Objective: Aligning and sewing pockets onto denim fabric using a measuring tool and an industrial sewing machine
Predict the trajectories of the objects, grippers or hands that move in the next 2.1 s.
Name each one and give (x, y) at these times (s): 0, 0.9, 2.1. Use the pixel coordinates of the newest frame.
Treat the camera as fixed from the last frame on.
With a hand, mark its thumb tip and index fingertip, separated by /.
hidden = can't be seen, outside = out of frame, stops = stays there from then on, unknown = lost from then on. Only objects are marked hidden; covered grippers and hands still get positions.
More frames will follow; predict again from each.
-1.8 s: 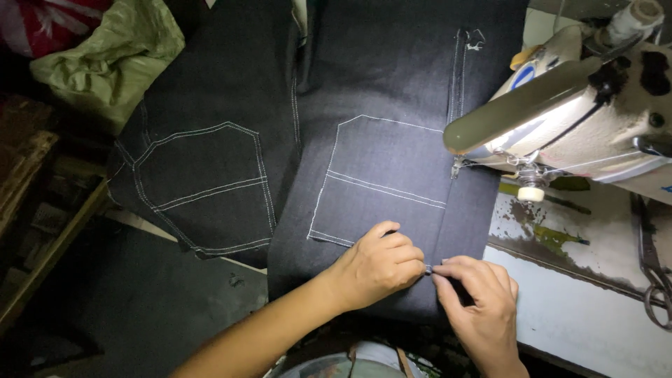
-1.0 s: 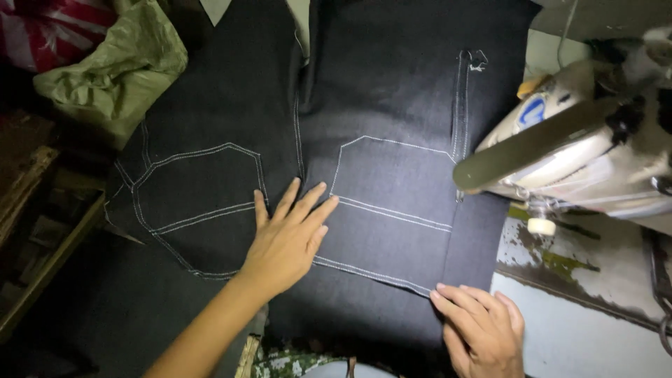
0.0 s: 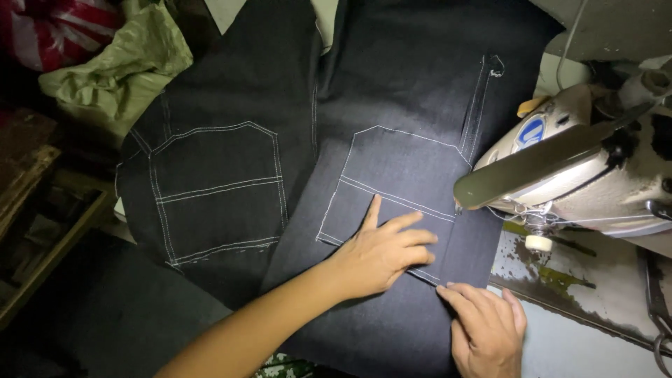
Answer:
dark denim garment with white-stitched pockets: (334, 173) (342, 165) (351, 140)
left hand: (405, 264)/(427, 262) (431, 246)/(437, 239) (429, 202)/(448, 204)
right hand: (461, 314)/(442, 293) (455, 255)/(454, 249) (418, 271)/(418, 259)

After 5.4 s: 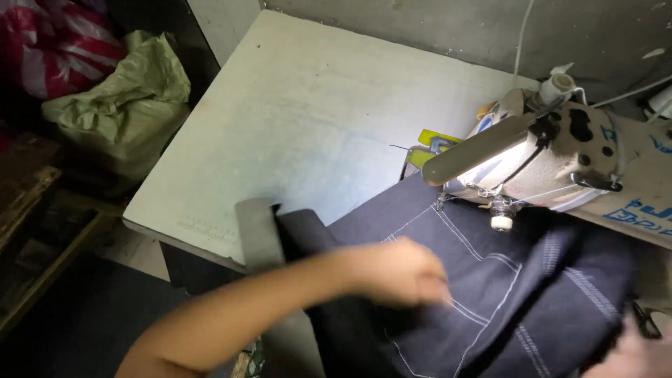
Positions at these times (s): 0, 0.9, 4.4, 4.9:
dark denim garment with white-stitched pockets: (472, 283) (467, 283) (455, 267) (440, 262)
left hand: (444, 292)/(444, 277) (419, 261)/(419, 220) (312, 191)/(315, 179) (415, 234)/(431, 220)
right hand: (616, 316)/(646, 317) (551, 292)/(538, 252) (573, 210)/(589, 172) (566, 296)/(556, 250)

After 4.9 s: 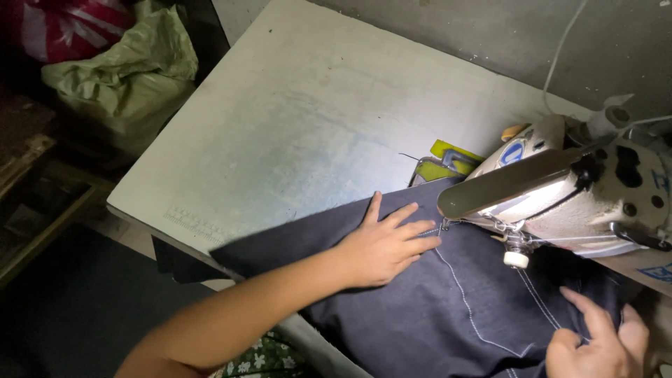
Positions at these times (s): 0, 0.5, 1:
left hand: (417, 256)/(436, 242) (415, 251)/(436, 236) (414, 231)/(433, 229)
right hand: (576, 344)/(571, 292) (565, 334)/(562, 287) (567, 313)/(569, 277)

